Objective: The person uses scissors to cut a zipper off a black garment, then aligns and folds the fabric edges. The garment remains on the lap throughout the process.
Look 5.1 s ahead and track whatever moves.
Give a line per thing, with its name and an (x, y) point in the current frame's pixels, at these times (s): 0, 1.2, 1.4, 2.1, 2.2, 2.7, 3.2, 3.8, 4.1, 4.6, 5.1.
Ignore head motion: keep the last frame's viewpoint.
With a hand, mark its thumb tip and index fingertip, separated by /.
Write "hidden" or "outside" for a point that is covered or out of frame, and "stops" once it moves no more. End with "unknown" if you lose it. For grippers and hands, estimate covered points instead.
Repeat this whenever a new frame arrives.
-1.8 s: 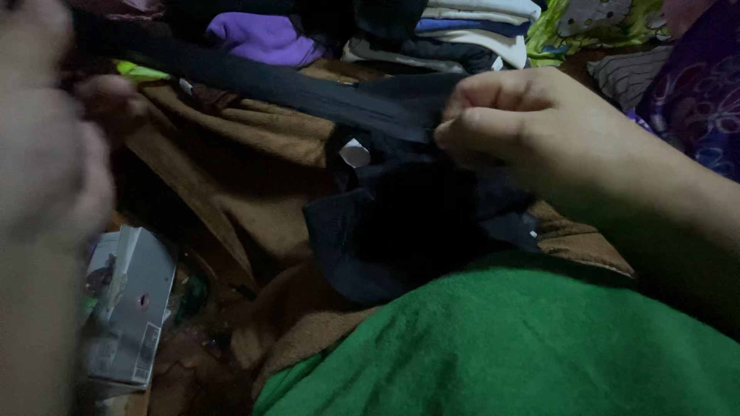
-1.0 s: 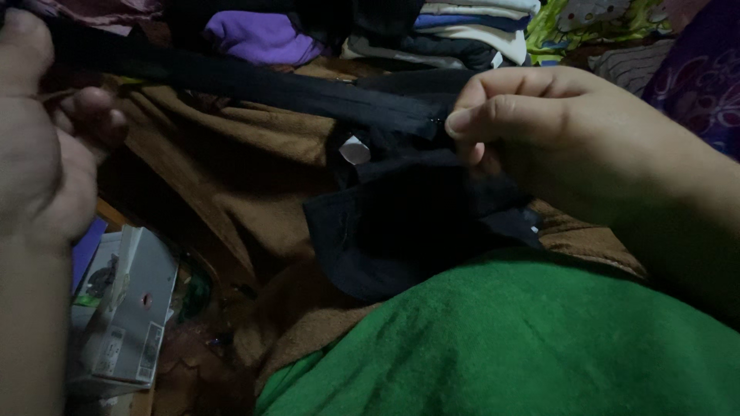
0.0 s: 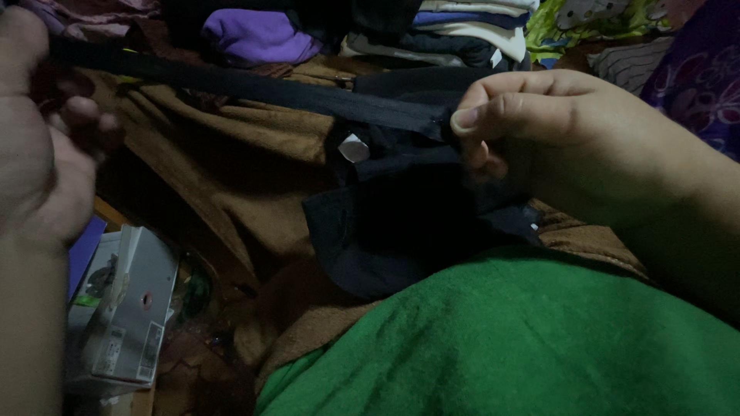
black zipper: (252, 88) (246, 83) (244, 82) (241, 89) (241, 89) (284, 102) (349, 104) (366, 117) (370, 118) (390, 92) (413, 125)
left hand: (33, 46)/(60, 88) (20, 55)/(58, 63) (13, 50)/(58, 65) (18, 47)/(60, 55) (15, 53)/(59, 65) (197, 54)/(199, 64) (417, 144)/(413, 176) (386, 148)/(372, 182) (379, 152)/(367, 195) (264, 117)/(268, 166) (306, 160)/(311, 201)
right hand: (466, 110)/(466, 148) (460, 120)/(466, 158) (465, 123)/(464, 157) (453, 153)/(449, 177) (444, 151)/(440, 177) (458, 113)/(462, 150) (436, 126)/(425, 155) (408, 159)/(413, 173) (407, 158)/(418, 160) (516, 67)/(524, 58) (530, 73)/(521, 78)

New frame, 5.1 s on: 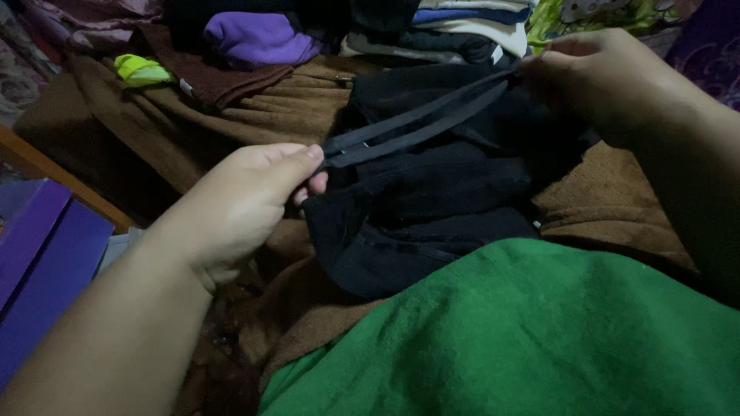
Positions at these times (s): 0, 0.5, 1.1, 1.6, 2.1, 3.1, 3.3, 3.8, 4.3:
black zipper: (422, 119) (424, 135) (420, 139) (449, 135) (471, 126) (478, 134) (475, 138) (475, 146) (482, 123)
left hand: (315, 154)/(321, 195) (315, 157)/(320, 196) (322, 179)/(327, 213) (385, 100)/(372, 79) (494, 105)/(469, 106) (465, 142)/(459, 127) (460, 153)/(452, 143) (470, 137)/(466, 132) (443, 118)/(430, 114)
right hand: (541, 66)/(531, 71) (530, 75)/(535, 94) (512, 121)/(506, 113) (504, 107)/(492, 113) (501, 97)/(491, 106) (497, 114)/(493, 127) (491, 122)/(489, 134) (493, 124)/(488, 139) (537, 97)/(540, 111)

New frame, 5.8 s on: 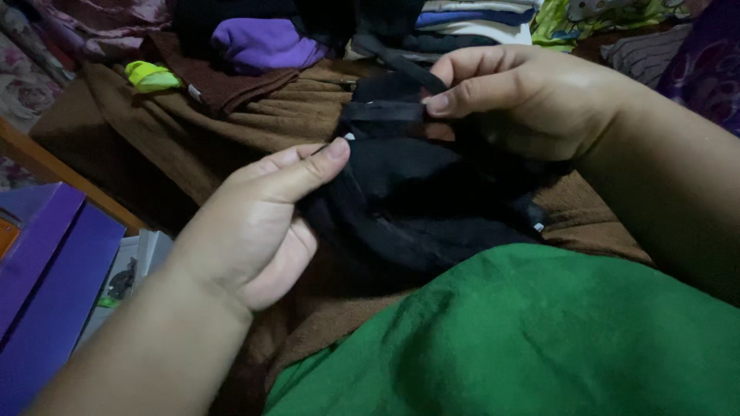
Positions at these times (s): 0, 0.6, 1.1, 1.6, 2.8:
black zipper: (430, 99) (432, 110) (434, 112) (437, 128) (431, 143)
black garment: (434, 185) (438, 186) (441, 184) (447, 186) (448, 180)
left hand: (330, 147)/(354, 156) (357, 161)/(398, 148) (372, 163)/(379, 151) (368, 149)/(377, 160) (341, 150)/(360, 170)
right hand: (439, 106)/(432, 104) (437, 114)/(430, 115) (443, 116)/(435, 121) (446, 133)/(437, 137) (532, 117)/(519, 140)

